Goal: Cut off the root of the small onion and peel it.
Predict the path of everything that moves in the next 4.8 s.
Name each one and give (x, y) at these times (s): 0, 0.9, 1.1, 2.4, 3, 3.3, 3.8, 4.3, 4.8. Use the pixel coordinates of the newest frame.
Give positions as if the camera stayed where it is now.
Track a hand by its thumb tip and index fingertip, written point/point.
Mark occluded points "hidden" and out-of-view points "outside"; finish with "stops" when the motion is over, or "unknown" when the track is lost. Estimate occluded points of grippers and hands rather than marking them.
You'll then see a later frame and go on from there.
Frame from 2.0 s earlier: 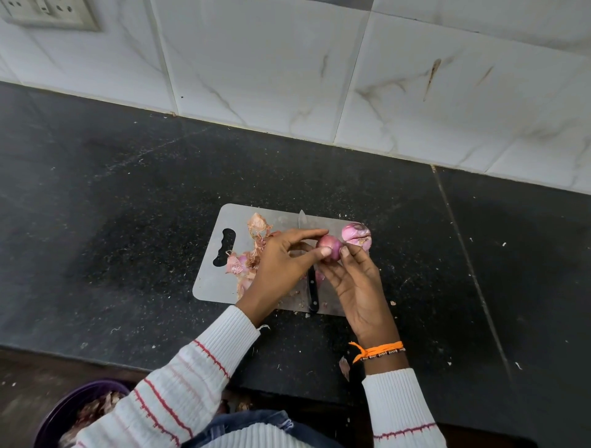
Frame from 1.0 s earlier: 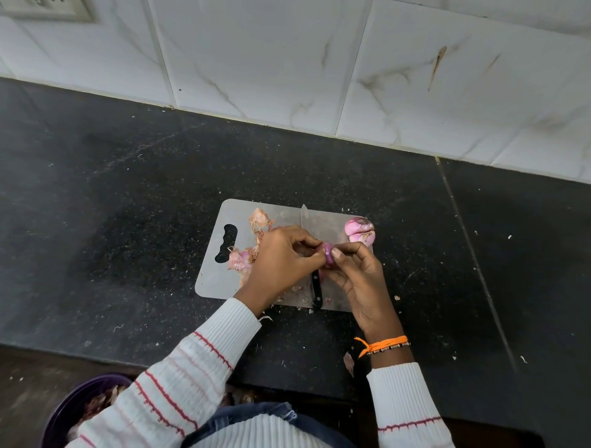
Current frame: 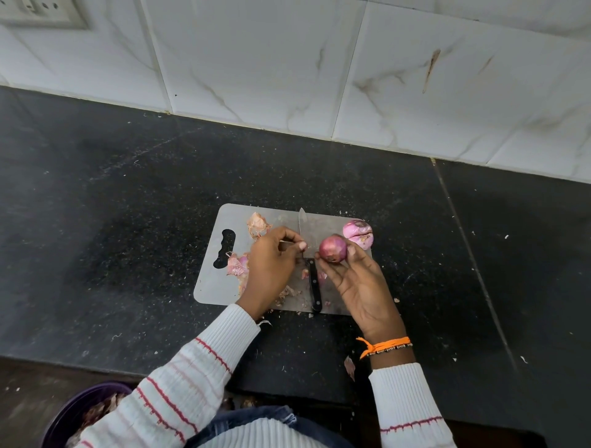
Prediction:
small whole red onion: (333, 248) (331, 247) (328, 253) (328, 251) (311, 251) (304, 246) (312, 249) (326, 246) (318, 258)
left hand: (300, 242)/(305, 240) (321, 247)/(321, 246) (314, 245)/(315, 243) (303, 243)/(311, 238) (306, 238)/(309, 238) (295, 236)/(297, 238) (309, 242)/(309, 234) (323, 239)/(321, 235) (297, 243)/(303, 248)
right hand: (348, 246)/(331, 236) (340, 246)/(334, 236) (338, 249)/(327, 236) (339, 250)/(327, 239) (315, 250)/(312, 235) (311, 251)/(308, 230) (316, 255)/(319, 239) (333, 253)/(332, 237) (328, 263)/(323, 245)

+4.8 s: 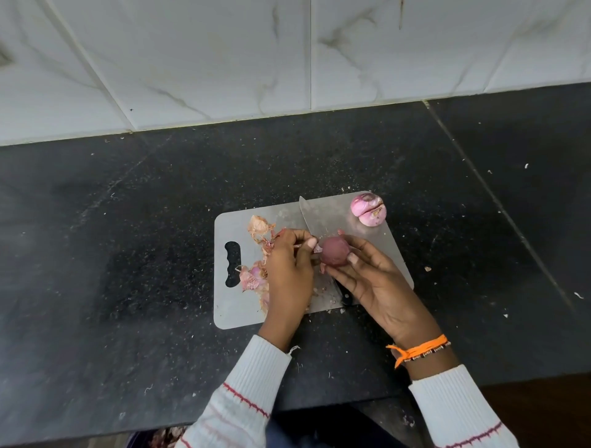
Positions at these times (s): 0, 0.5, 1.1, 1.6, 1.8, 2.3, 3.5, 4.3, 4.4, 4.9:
small whole red onion: (334, 250) (340, 245) (336, 251) (339, 239) (334, 240) (335, 243) (353, 235) (353, 240) stops
left hand: (307, 240)/(315, 244) (317, 245)/(325, 232) (322, 233)/(328, 232) (331, 229)/(333, 217) (343, 235)/(339, 218) (325, 228)/(331, 220) (339, 235)/(341, 226) (339, 238)/(344, 233) (337, 242)/(342, 235) (328, 244)/(336, 243)
right hand: (347, 255)/(335, 234) (350, 252)/(342, 229) (344, 261)/(336, 233) (347, 250)/(340, 222) (338, 254)/(336, 225) (339, 255)/(335, 228) (350, 252)/(352, 218) (349, 258)/(349, 224) stops

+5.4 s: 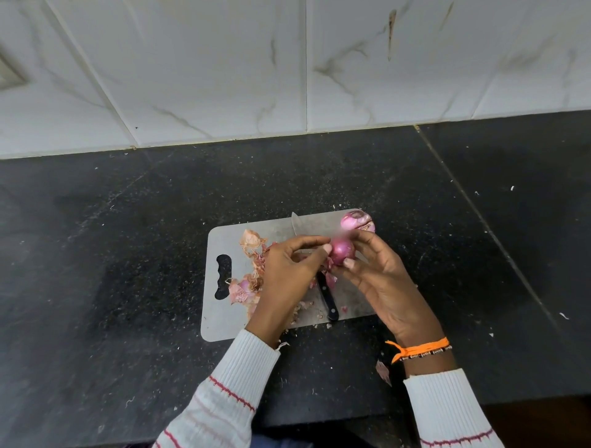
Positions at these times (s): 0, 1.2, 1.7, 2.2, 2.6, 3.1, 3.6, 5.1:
small whole red onion: (341, 250) (336, 254) (340, 256) (345, 252) (343, 260) (342, 262) (344, 255) (346, 255)
left hand: (327, 246)/(331, 238) (325, 257)/(331, 243) (329, 252)/(330, 252) (317, 251)/(324, 239) (336, 255)/(334, 253) (325, 256)/(331, 258) (324, 253)/(335, 246) (343, 263)/(342, 243)
right hand: (343, 263)/(340, 234) (330, 270)/(338, 244) (337, 267)/(343, 243) (350, 259)/(341, 235) (341, 266)/(344, 245) (341, 271)/(343, 249) (345, 269)/(342, 239) (369, 248)/(362, 248)

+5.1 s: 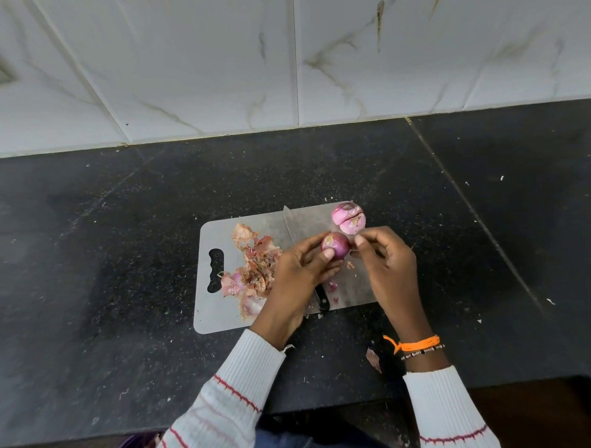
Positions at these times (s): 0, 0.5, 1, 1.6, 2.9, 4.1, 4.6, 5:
small whole red onion: (335, 246) (336, 248) (339, 250) (337, 255) (325, 253) (302, 236) (306, 241) (309, 243)
left hand: (332, 253)/(332, 234) (335, 253)/(334, 234) (328, 245)/(340, 248) (326, 244)/(346, 260) (315, 243)/(337, 260) (313, 252)/(299, 223) (317, 259)/(304, 232) (319, 261)/(307, 233)
right hand: (357, 238)/(351, 238) (347, 248)/(348, 244) (363, 235)/(354, 243) (350, 248)/(344, 237) (352, 238)/(351, 259) (304, 236)/(305, 223) (317, 231)/(311, 228) (313, 243)/(312, 231)

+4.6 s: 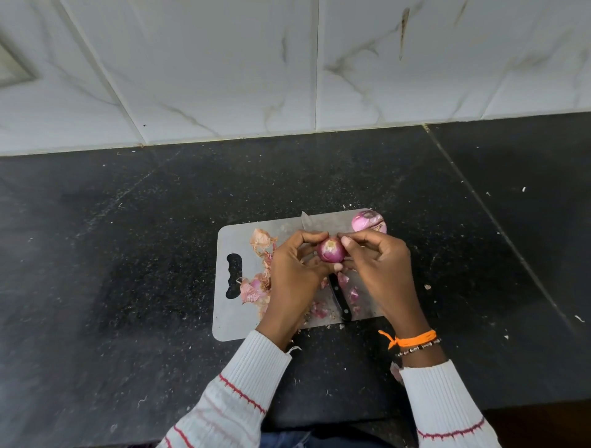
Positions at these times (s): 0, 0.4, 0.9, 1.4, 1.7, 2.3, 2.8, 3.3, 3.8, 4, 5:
small whole red onion: (331, 249) (333, 252) (336, 251) (330, 247) (333, 248) (335, 244) (351, 245) stops
left hand: (342, 269)/(330, 241) (343, 270)/(332, 242) (347, 268)/(335, 239) (347, 264)/(325, 237) (351, 263)/(329, 239) (340, 245)/(333, 235) (338, 240)/(335, 251) (342, 243)/(344, 235) (327, 231)/(333, 238) (318, 224)/(336, 245) (341, 249)/(345, 232)
right hand: (342, 240)/(337, 237) (338, 252)/(337, 240) (343, 249)/(346, 239) (344, 245)/(345, 239) (348, 245)/(349, 241) (354, 242)/(351, 247) (344, 257)/(346, 232) (343, 259)/(355, 235) (344, 256)/(352, 229) (347, 256)/(353, 225) (344, 264)/(351, 234)

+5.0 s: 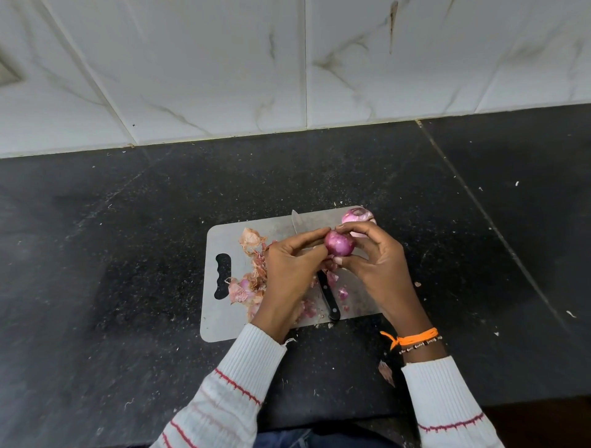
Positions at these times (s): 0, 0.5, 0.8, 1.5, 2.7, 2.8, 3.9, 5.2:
left hand: (328, 248)/(332, 231) (332, 243)/(331, 233) (324, 249)/(327, 236) (332, 244)/(339, 235) (334, 248)/(338, 238) (330, 251)/(334, 237) (325, 249)/(330, 250) (333, 249)/(332, 236)

